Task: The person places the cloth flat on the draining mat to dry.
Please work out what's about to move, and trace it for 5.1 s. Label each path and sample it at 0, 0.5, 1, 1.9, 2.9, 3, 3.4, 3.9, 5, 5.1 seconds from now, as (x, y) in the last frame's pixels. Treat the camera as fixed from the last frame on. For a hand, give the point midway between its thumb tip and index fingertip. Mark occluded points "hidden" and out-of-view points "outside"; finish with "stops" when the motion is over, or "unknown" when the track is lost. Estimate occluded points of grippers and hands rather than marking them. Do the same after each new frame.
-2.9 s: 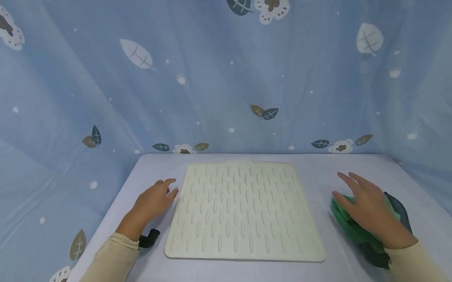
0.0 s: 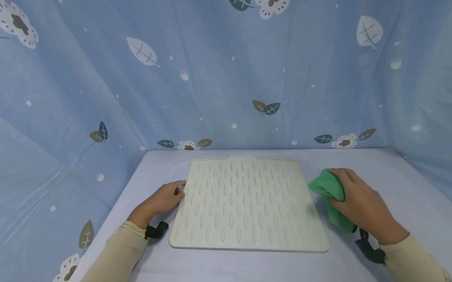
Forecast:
green and dark grey cloth: (335, 197) (325, 198) (311, 191) (282, 181) (255, 185) (254, 187) (253, 194) (253, 197) (258, 199) (258, 199)
right hand: (331, 187) (322, 189) (309, 182) (282, 172) (253, 181) (251, 183) (247, 191) (243, 199) (270, 187) (275, 187)

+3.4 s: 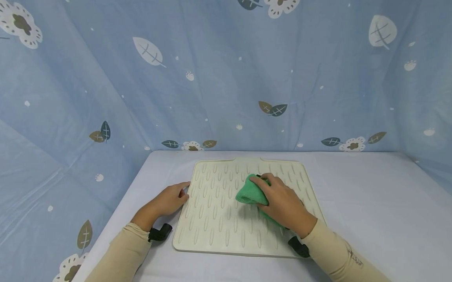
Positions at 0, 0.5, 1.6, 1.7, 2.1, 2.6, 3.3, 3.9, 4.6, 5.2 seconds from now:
left hand: (186, 191) (187, 191) (187, 190) (187, 190) (187, 190) (194, 182) (244, 182) (248, 187) (240, 193) (221, 189)
right hand: (253, 193) (249, 201) (277, 189) (283, 190) (288, 197) (287, 200) (287, 201) (284, 203) (285, 207) (283, 202)

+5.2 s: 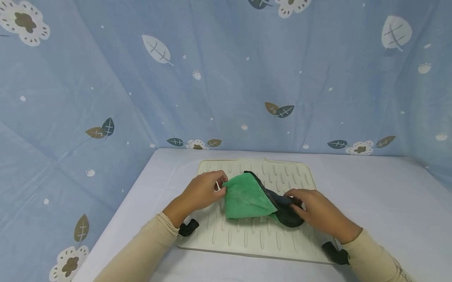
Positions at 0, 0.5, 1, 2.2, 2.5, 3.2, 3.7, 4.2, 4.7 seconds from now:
left hand: (225, 189) (215, 192) (220, 189) (237, 209) (235, 207) (227, 196) (220, 190) (214, 188) (212, 189)
right hand: (287, 205) (288, 209) (288, 210) (285, 213) (286, 215) (293, 212) (302, 209) (308, 207) (309, 208)

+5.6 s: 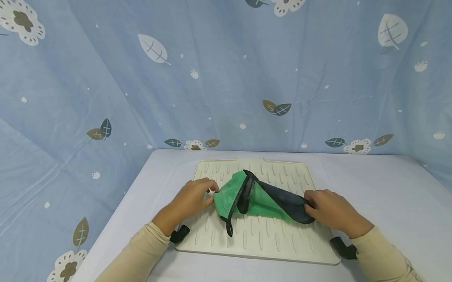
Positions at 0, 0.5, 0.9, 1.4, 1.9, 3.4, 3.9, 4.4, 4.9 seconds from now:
left hand: (213, 196) (214, 198) (220, 194) (229, 200) (238, 208) (232, 212) (229, 207) (224, 199) (219, 190)
right hand: (309, 209) (306, 207) (302, 198) (294, 202) (286, 210) (288, 215) stops

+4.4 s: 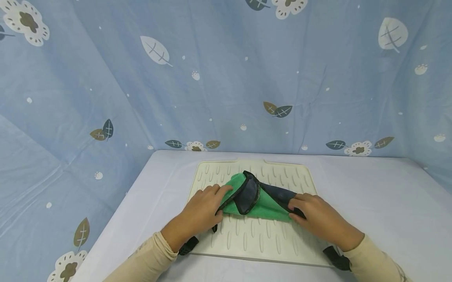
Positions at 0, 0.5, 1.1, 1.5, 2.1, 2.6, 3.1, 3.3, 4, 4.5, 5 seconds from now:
left hand: (225, 200) (220, 191) (213, 182) (208, 181) (205, 181) (205, 185) (205, 193) (205, 192) (216, 189) (221, 195) (223, 201)
right hand: (289, 218) (290, 216) (292, 215) (295, 216) (299, 214) (301, 216) (299, 217) (298, 216) (294, 211) (294, 214) (295, 217)

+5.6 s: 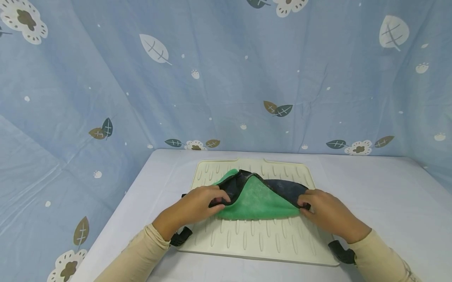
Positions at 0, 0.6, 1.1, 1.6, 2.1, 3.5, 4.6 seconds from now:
left hand: (225, 209) (229, 221) (230, 227) (224, 205) (212, 193) (213, 198) (204, 193)
right hand: (299, 213) (307, 206) (306, 210) (291, 200) (257, 196) (254, 209) (273, 239)

